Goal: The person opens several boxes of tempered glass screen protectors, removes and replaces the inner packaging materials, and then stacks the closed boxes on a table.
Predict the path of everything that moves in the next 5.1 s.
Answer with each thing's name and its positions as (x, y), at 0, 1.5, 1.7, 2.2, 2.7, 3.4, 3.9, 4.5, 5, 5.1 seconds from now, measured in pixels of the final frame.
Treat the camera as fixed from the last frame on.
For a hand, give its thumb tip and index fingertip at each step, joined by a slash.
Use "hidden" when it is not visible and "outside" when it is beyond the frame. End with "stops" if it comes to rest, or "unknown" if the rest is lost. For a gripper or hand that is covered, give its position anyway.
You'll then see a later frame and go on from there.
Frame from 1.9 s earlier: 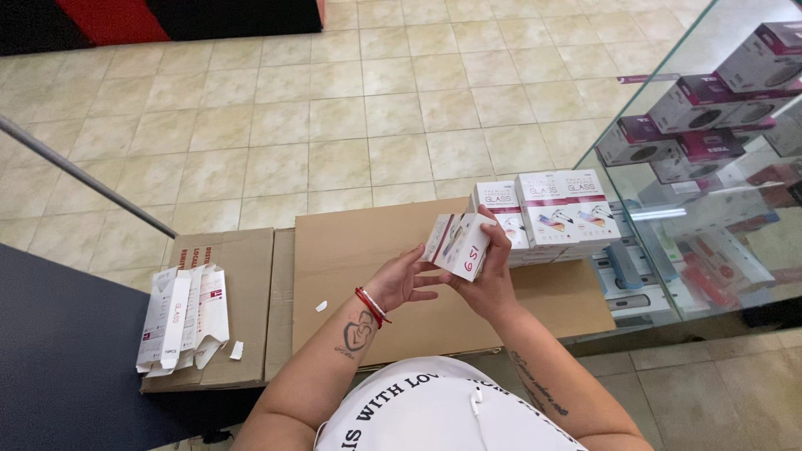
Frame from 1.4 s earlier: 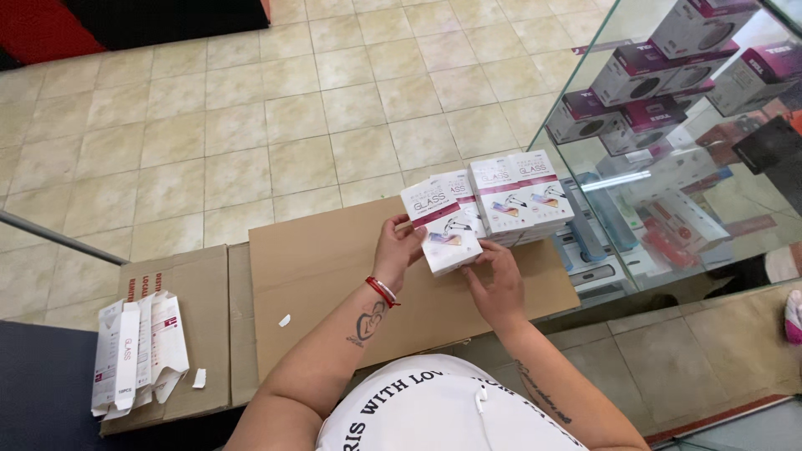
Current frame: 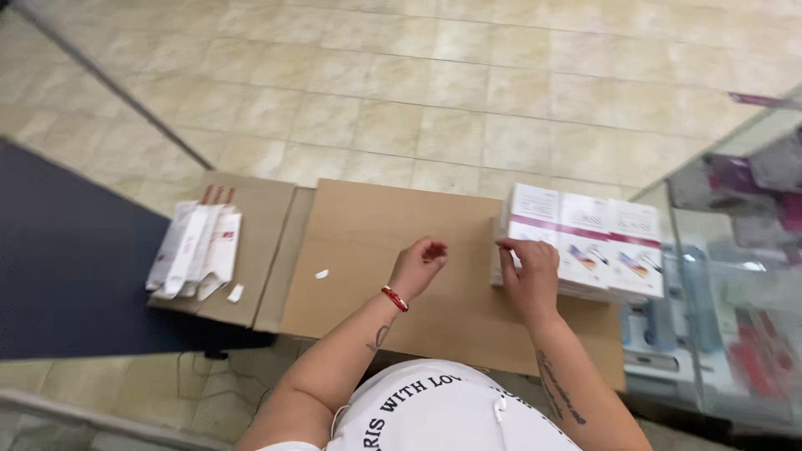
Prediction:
white and magenta screen protector box: (183, 248) (217, 243) (211, 246) (221, 236) (288, 235) (393, 249) (414, 243) (436, 253) (432, 262) (432, 262)
left hand: (444, 260)/(445, 248) (216, 275)/(202, 252) (229, 278)/(205, 255) (224, 277)/(197, 235) (273, 236)/(253, 192) (382, 220)/(388, 219) (406, 213)/(412, 213) (402, 244)/(406, 197) (401, 249)/(406, 201) (401, 247)/(407, 203)
right hand: (504, 252)/(498, 247) (241, 268)/(263, 250) (236, 268)/(252, 247) (234, 248)/(257, 232) (307, 249)/(337, 209) (409, 261)/(422, 239) (423, 263)/(424, 249) (395, 281)/(406, 218) (381, 289)/(406, 216) (379, 289)/(404, 217)

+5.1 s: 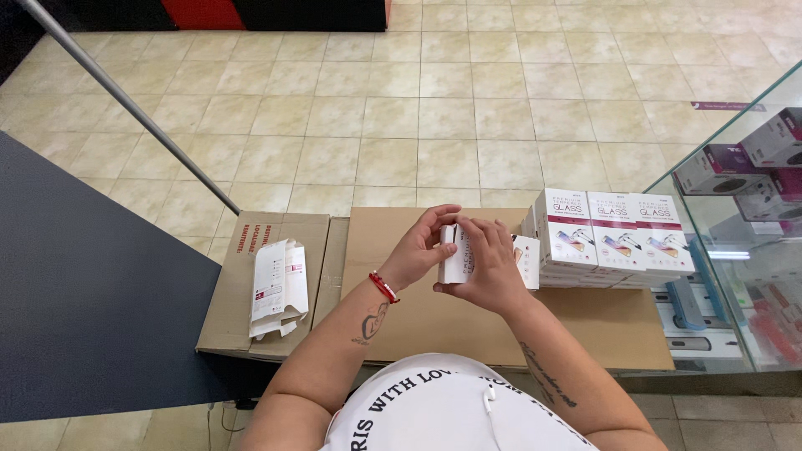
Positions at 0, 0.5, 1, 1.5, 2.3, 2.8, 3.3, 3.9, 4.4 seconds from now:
white and magenta screen protector box: (489, 257) (492, 254) (492, 256) (488, 257) (481, 262) (470, 256) (452, 256) (467, 253) (462, 254)
left hand: (455, 249)/(455, 209) (452, 242)/(444, 215) (459, 264)/(448, 216) (449, 246)/(449, 216) (433, 254)/(432, 229) (435, 244)/(429, 221) (437, 239)/(433, 225) (433, 233)/(433, 222) (435, 240)/(431, 225)
right hand: (438, 291)/(458, 219) (443, 280)/(464, 214) (441, 282)/(460, 216) (437, 284)/(458, 217) (430, 291)/(437, 234) (432, 284)/(440, 230) (427, 287)/(433, 226) (425, 283)/(435, 228) (421, 285)/(433, 234)

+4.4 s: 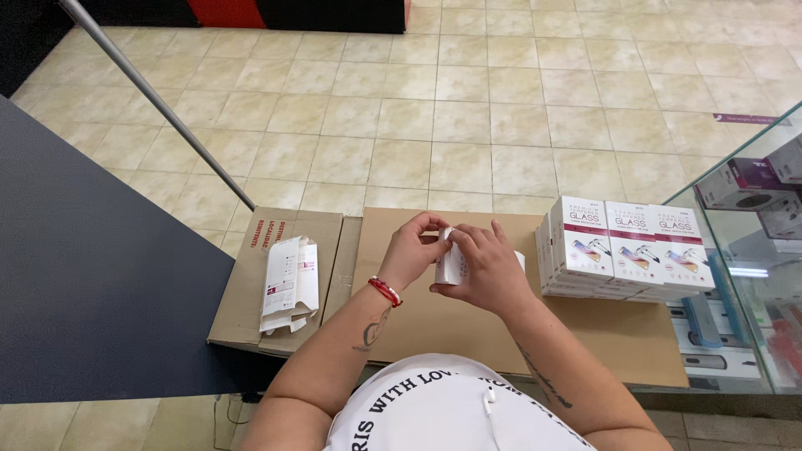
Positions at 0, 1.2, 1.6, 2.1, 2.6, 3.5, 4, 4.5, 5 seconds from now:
white and magenta screen protector box: (476, 259) (459, 254) (477, 246) (466, 203) (461, 228) (449, 240) (467, 252) stops
left hand: (449, 244)/(447, 229) (448, 253)/(439, 211) (448, 254)/(430, 216) (420, 248)/(414, 226) (427, 229)/(418, 196) (442, 219)/(439, 205) (446, 243)/(447, 210) (441, 246)/(450, 218) (448, 236)/(447, 220)
right hand: (434, 288)/(448, 238) (442, 284)/(452, 235) (451, 280)/(449, 224) (479, 234)/(539, 189) (476, 240)/(497, 209) (445, 267)/(460, 247) (436, 284)/(459, 212) (438, 290)/(455, 221) (437, 290)/(452, 219)

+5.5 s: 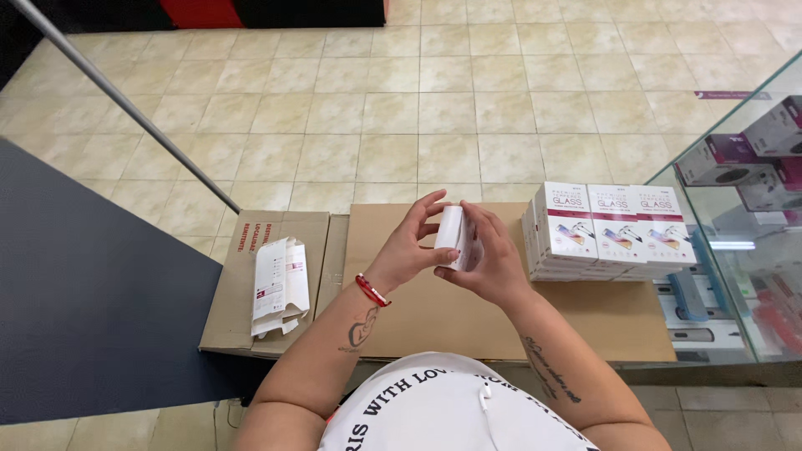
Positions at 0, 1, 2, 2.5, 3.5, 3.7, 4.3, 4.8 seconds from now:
white and magenta screen protector box: (460, 239) (617, 237) (650, 220) (674, 220) stops
white and magenta screen protector box: (272, 283) (272, 283) (272, 283) (272, 283) (278, 274) (280, 272) (328, 231) (414, 215)
left hand: (459, 257)/(441, 194) (595, 220)/(573, 192) (580, 247)/(585, 238) (457, 265)/(460, 254) (288, 319)/(279, 302) (279, 311)/(274, 297) (310, 248)/(293, 228) (399, 233)/(384, 205)
right hand: (436, 274)/(462, 202) (633, 287)/(675, 281) (646, 254)/(692, 244) (500, 247)/(496, 245) (296, 297)/(287, 286) (299, 289)/(294, 279) (369, 265)/(364, 253) (432, 260)/(439, 256)

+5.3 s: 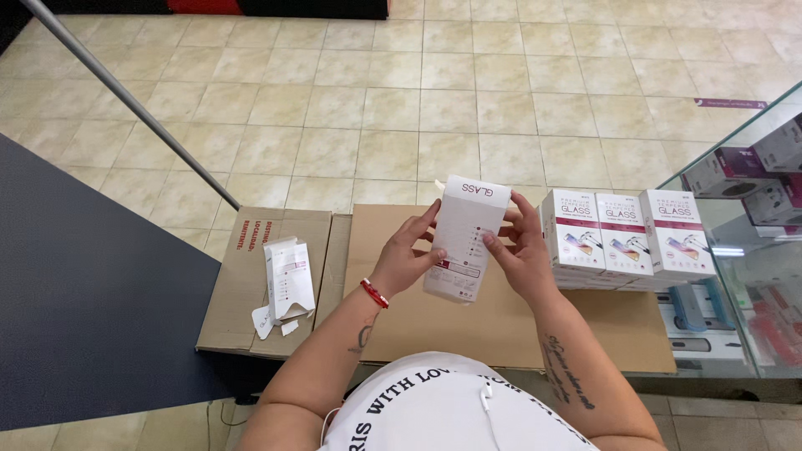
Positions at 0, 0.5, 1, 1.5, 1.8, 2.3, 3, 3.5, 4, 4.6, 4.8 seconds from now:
white and magenta screen protector box: (466, 239) (465, 239) (463, 249) (468, 248) (467, 241) (470, 249) (479, 255) (464, 255) (457, 253) (445, 253) (445, 251)
left hand: (443, 252)/(436, 203) (441, 223)/(439, 186) (452, 231)/(443, 193) (456, 236)/(456, 222) (448, 228)/(449, 225) (443, 239)/(437, 238) (455, 236)/(456, 214) (437, 239)/(447, 214) (440, 246)/(443, 214) (429, 246)/(430, 215) (427, 246)/(434, 216)
right hand: (486, 237)/(515, 193) (484, 247)/(506, 202) (485, 235)/(501, 203) (471, 248)/(474, 227) (470, 253)/(468, 232) (441, 291)/(466, 217) (448, 282)/(464, 228) (445, 281)/(459, 233) (440, 283)/(458, 240) (432, 286)/(436, 258) (433, 281)/(436, 261)

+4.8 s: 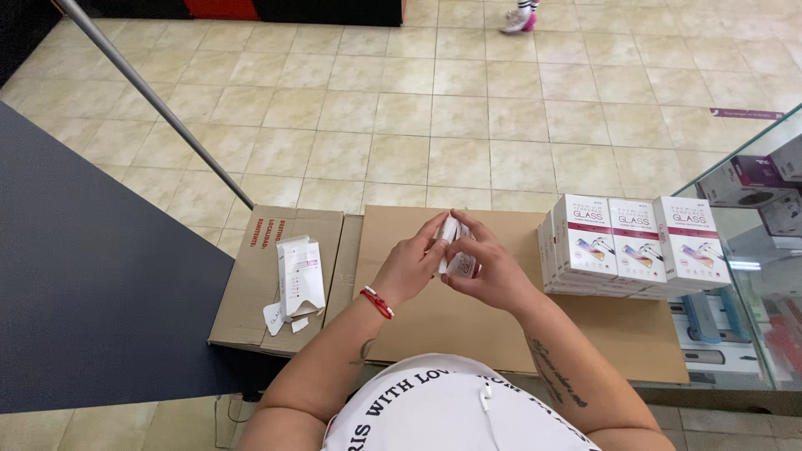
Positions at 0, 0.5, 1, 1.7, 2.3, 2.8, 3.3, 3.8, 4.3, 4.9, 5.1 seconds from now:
white and magenta screen protector box: (457, 249) (462, 247) (473, 251) (472, 222) (444, 248) (442, 249) (437, 243) (439, 252) (452, 245) (472, 244) (480, 247)
left hand: (439, 244)/(446, 215) (443, 254)/(450, 214) (449, 256)/(435, 240) (433, 264)/(425, 238) (429, 227)/(434, 213) (419, 221)/(424, 223) (413, 217)/(418, 221) (427, 233)/(424, 220) (446, 241)/(444, 208) (458, 248)/(448, 207) (479, 268)/(448, 216)
right hand: (444, 279)/(447, 259) (443, 275)/(453, 225) (442, 284)/(427, 234) (493, 222)/(518, 194) (461, 248)/(462, 229) (454, 253)/(462, 245) (437, 265)/(453, 227) (424, 284)/(431, 214) (429, 278)/(455, 210) (439, 268)/(458, 208) (443, 270)/(458, 207)

